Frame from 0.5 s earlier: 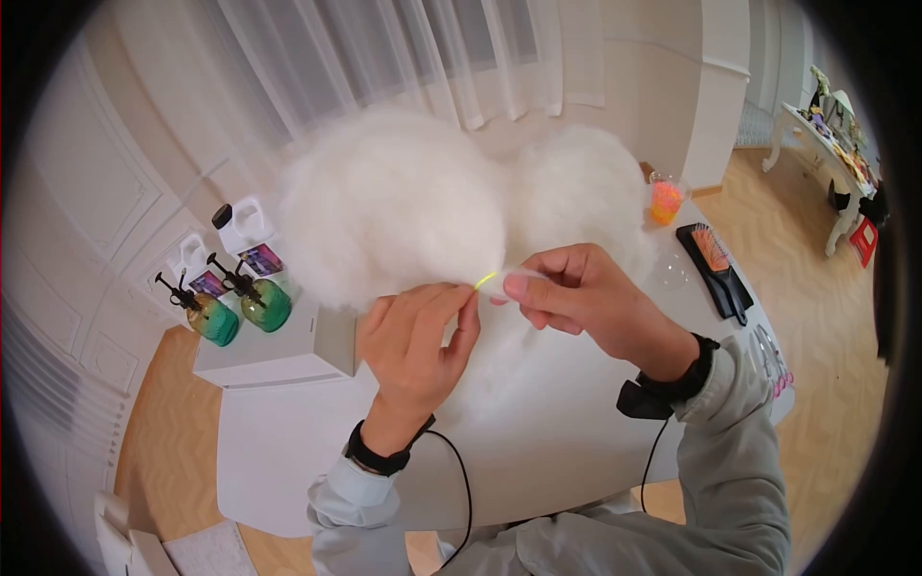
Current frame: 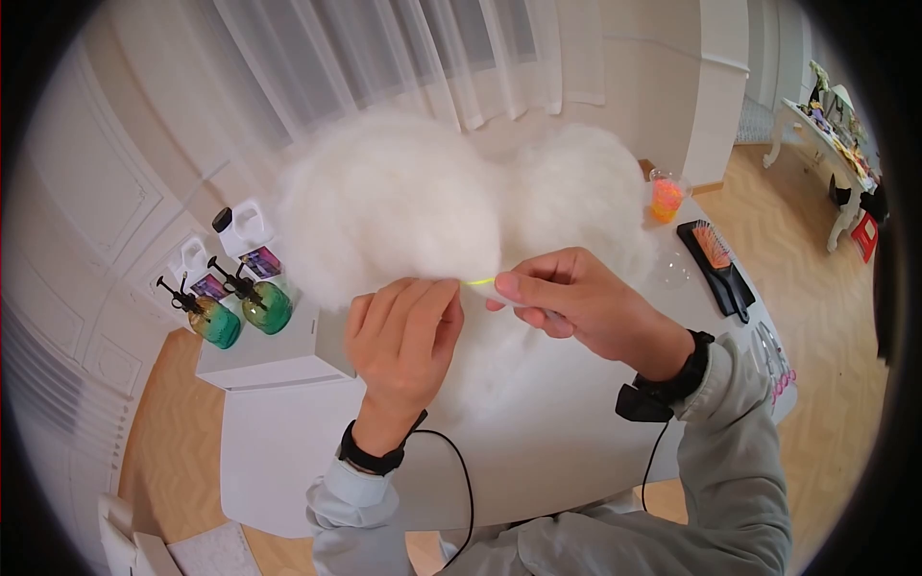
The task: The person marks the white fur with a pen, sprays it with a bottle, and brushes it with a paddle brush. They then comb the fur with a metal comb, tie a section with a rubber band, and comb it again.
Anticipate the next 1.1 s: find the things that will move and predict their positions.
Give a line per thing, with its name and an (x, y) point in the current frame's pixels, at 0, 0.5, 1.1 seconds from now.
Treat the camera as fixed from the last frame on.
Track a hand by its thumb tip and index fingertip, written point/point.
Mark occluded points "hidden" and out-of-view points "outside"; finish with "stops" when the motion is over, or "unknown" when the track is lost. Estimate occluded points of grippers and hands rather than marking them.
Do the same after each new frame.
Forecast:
left hand: (441, 289)/(447, 282) (476, 267)/(479, 267) (486, 315)/(488, 312)
right hand: (503, 277)/(492, 311) (487, 304)/(504, 305) (499, 297)/(499, 298)

